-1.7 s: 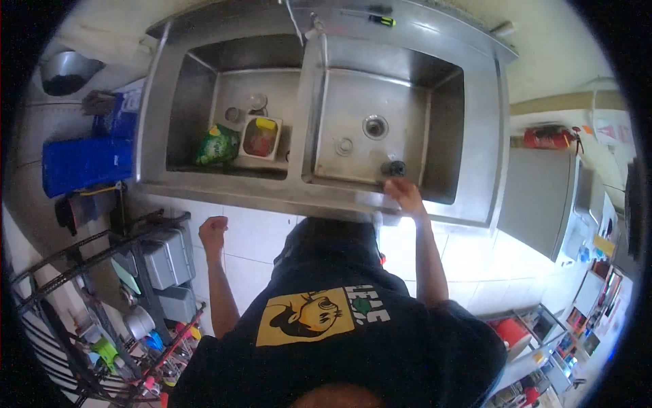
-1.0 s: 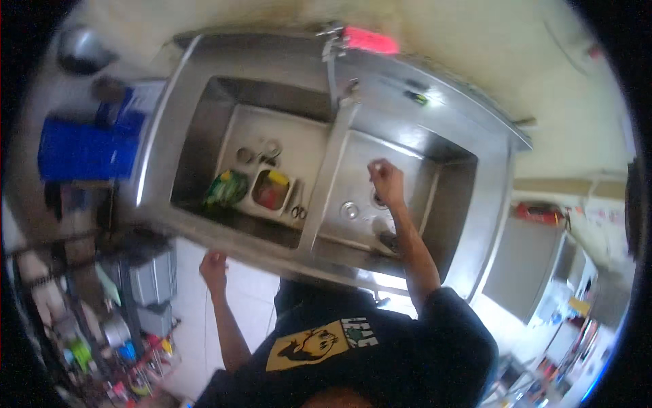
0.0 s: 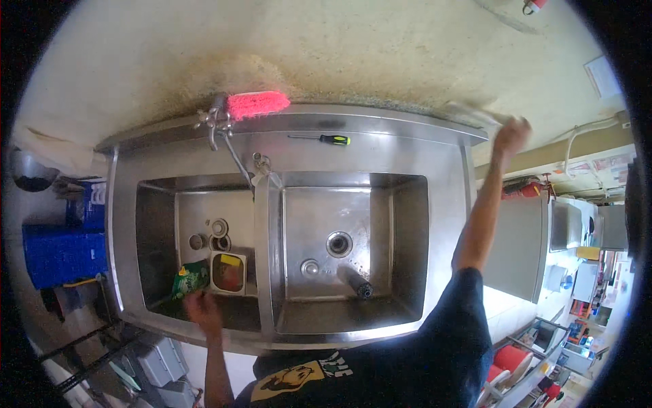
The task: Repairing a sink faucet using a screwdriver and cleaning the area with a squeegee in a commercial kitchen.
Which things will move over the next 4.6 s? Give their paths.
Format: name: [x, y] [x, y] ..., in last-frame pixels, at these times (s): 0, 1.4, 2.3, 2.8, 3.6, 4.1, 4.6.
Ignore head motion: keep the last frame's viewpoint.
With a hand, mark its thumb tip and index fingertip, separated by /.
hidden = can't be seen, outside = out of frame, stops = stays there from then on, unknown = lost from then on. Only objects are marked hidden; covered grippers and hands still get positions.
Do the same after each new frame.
black and green screwdriver: [325, 139] [218, 309] [182, 333] [177, 324] [175, 311] [183, 313] [183, 290]
white squeegee: [487, 118] [357, 222] [328, 216] [307, 136] [351, 229] [372, 159] [406, 170]
left hand: [209, 293]/[203, 290] [223, 314]/[218, 309] [187, 336]/[187, 332] [178, 329]/[189, 329] [174, 315]/[184, 311] [185, 316]/[191, 314] [180, 293]/[189, 296]
right hand: [510, 122]/[519, 121] [350, 228]/[355, 223] [321, 221]/[324, 217] [299, 154]/[305, 153] [351, 249]/[362, 243] [361, 180]/[368, 180] [404, 188]/[407, 187]

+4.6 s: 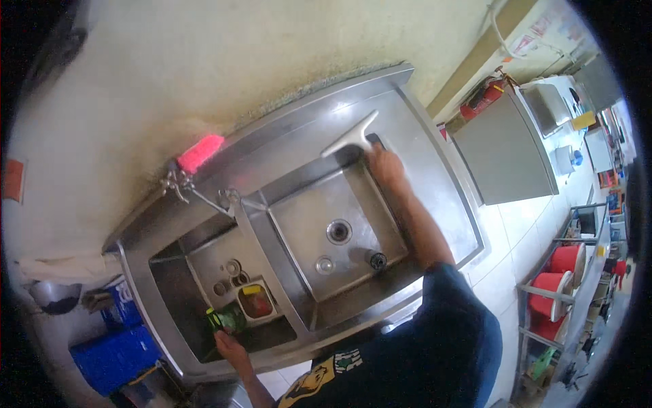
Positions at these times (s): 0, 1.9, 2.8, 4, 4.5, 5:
black and green screwdriver: [218, 326] [202, 291] [190, 312] [186, 323] [196, 314] [187, 335]
white squeegee: [357, 138] [389, 127] [379, 179] [414, 220] [468, 237] [453, 240]
left hand: [218, 330]/[228, 331] [199, 295]/[209, 293] [189, 318]/[196, 315] [184, 325]/[197, 322] [195, 316]/[209, 314] [187, 338]/[200, 335]
right hand: [368, 154]/[372, 152] [391, 133]/[393, 131] [370, 174]/[357, 185] [409, 227]/[402, 237] [463, 228]/[448, 236] [453, 262]/[453, 248]

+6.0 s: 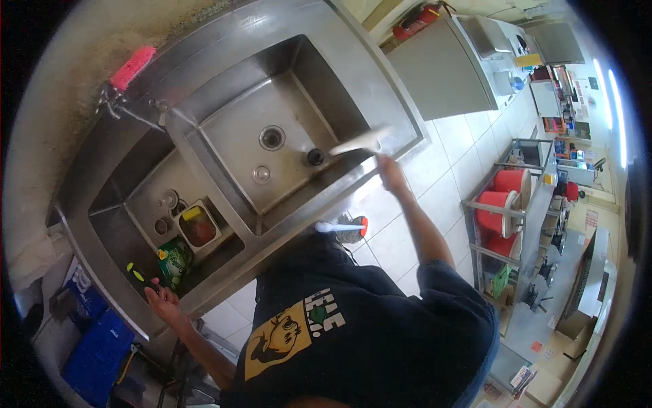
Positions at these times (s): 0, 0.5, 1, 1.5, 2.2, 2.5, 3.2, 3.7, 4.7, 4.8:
black and green screwdriver: [144, 282] [137, 281] [140, 302] [153, 306] [152, 283] [170, 291] [175, 319] [178, 332] [202, 343] [197, 337]
white squeegee: [368, 143] [369, 119] [318, 55] [319, 25] [293, 25] [287, 67] [228, 97] [117, 128] [129, 122] [138, 128]
left hand: [143, 286]/[154, 278] [136, 285]/[147, 277] [140, 308]/[151, 303] [151, 302]/[156, 298] [150, 287]/[161, 285] [168, 300]/[172, 290] [175, 325]/[184, 316] [180, 332]/[185, 327] [201, 345]/[206, 338] [197, 337]/[203, 331]
right hand: [374, 157]/[377, 157] [359, 114]/[349, 115] [309, 52]/[297, 59] [317, 36]/[320, 40] [295, 34]/[296, 32] [298, 75]/[300, 75] [230, 107]/[228, 102] [116, 149]/[121, 145] [130, 142]/[135, 140] [138, 143]/[144, 140]

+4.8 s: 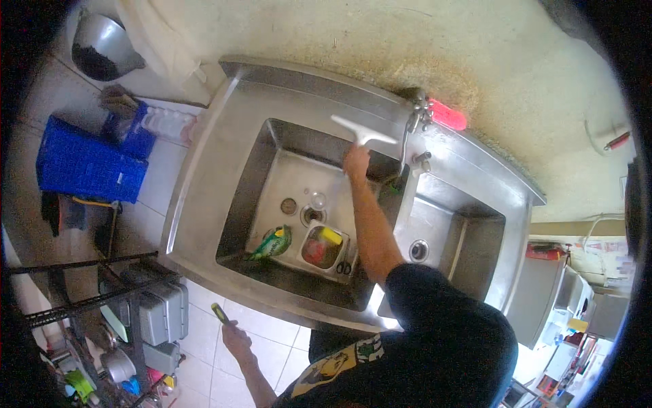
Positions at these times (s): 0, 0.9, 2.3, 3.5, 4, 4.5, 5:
black and green screwdriver: [224, 319] [220, 320] [223, 314] [274, 380] [280, 390] [273, 379] [271, 382]
white squeegee: [362, 136] [296, 142] [213, 154] [255, 233] [183, 230] [271, 284] [313, 309]
left hand: [225, 320]/[235, 320] [221, 322]/[230, 322] [221, 317]/[234, 317] [277, 378]/[279, 376] [282, 389]/[284, 388] [279, 378]/[274, 374] [275, 380]/[277, 380]
right hand: [349, 144]/[353, 147] [283, 159]/[291, 152] [213, 158]/[228, 152] [256, 239]/[266, 227] [188, 236]/[194, 230] [283, 281]/[282, 264] [321, 304]/[327, 287]

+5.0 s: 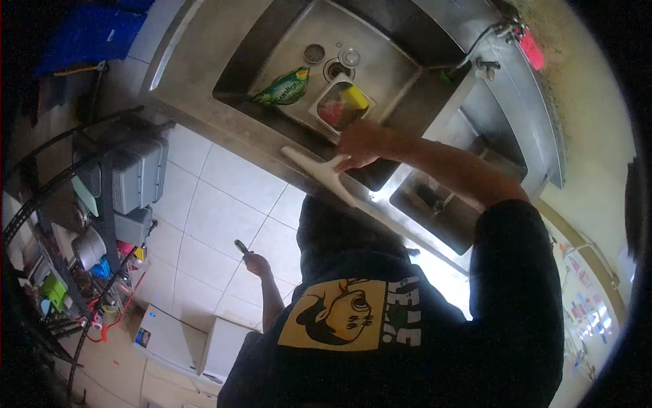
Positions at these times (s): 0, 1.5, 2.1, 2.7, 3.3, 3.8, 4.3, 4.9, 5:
black and green screwdriver: [246, 252] [216, 219] [224, 235] [218, 244] [203, 247] [223, 243] [222, 247] [241, 260] [237, 249]
white squeegee: [327, 171] [411, 219] [436, 199] [428, 242] [450, 176] [431, 236] [404, 37] [371, 37] outside
left hand: [250, 250]/[252, 250] [222, 219]/[223, 219] [231, 236]/[231, 235] [223, 243]/[223, 243] [208, 248]/[208, 247] [229, 242]/[228, 241] [227, 249]/[226, 245] [243, 251]/[231, 248] [243, 243]/[232, 239]
right hand: [339, 168]/[350, 151] [419, 219]/[418, 210] [446, 198]/[449, 199] [437, 248]/[439, 241] [459, 180]/[461, 175] [439, 236]/[439, 228] [417, 52]/[410, 50] [363, 42]/[365, 43] [359, 8]/[367, 8]

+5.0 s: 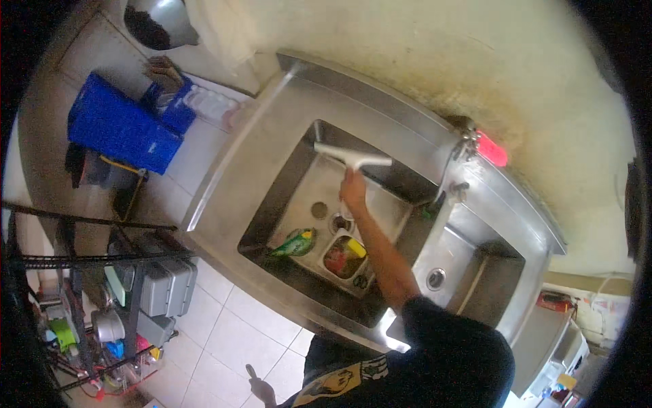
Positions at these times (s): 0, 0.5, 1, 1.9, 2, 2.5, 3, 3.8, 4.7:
black and green screwdriver: [254, 376] [261, 384] [269, 391] [257, 382] [253, 378] [239, 349] [240, 327] [243, 278] [481, 195]
white squeegee: [352, 160] [282, 111] [350, 156] [327, 217] [334, 215] [455, 221] [549, 226] stops
left hand: [259, 372]/[249, 367] [256, 365]/[245, 361] [264, 374]/[253, 371] [254, 381]/[244, 378] [251, 379]/[241, 376] [198, 319]/[185, 312] [219, 297]/[204, 291] [257, 279]/[241, 269] [479, 197]/[482, 192]
right hand: [342, 172]/[349, 169] [284, 104]/[296, 107] [343, 153]/[359, 156] [329, 227]/[341, 219] [335, 233]/[345, 221] [466, 263]/[462, 249] [556, 226]/[556, 231] [551, 228]/[562, 231] [475, 349]/[477, 343]

